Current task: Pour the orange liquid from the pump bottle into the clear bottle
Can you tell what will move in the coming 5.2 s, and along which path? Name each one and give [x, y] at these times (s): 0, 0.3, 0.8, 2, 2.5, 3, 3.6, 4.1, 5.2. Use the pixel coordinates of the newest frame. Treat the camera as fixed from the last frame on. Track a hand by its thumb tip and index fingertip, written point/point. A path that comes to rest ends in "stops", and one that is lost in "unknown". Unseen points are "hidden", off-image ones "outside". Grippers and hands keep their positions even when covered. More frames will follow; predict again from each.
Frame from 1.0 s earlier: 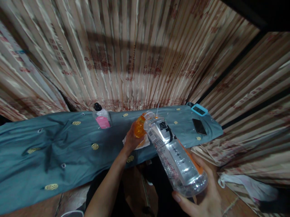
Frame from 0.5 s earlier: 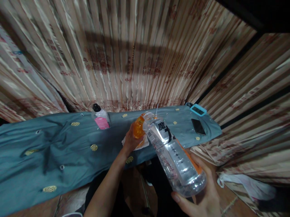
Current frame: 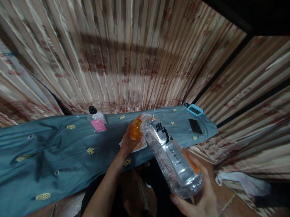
right hand: [171, 189]/[189, 158] [171, 187]/[189, 158] [171, 184]/[186, 157] [171, 182]/[186, 157] [172, 183]/[187, 157] [171, 184]/[185, 160] stops

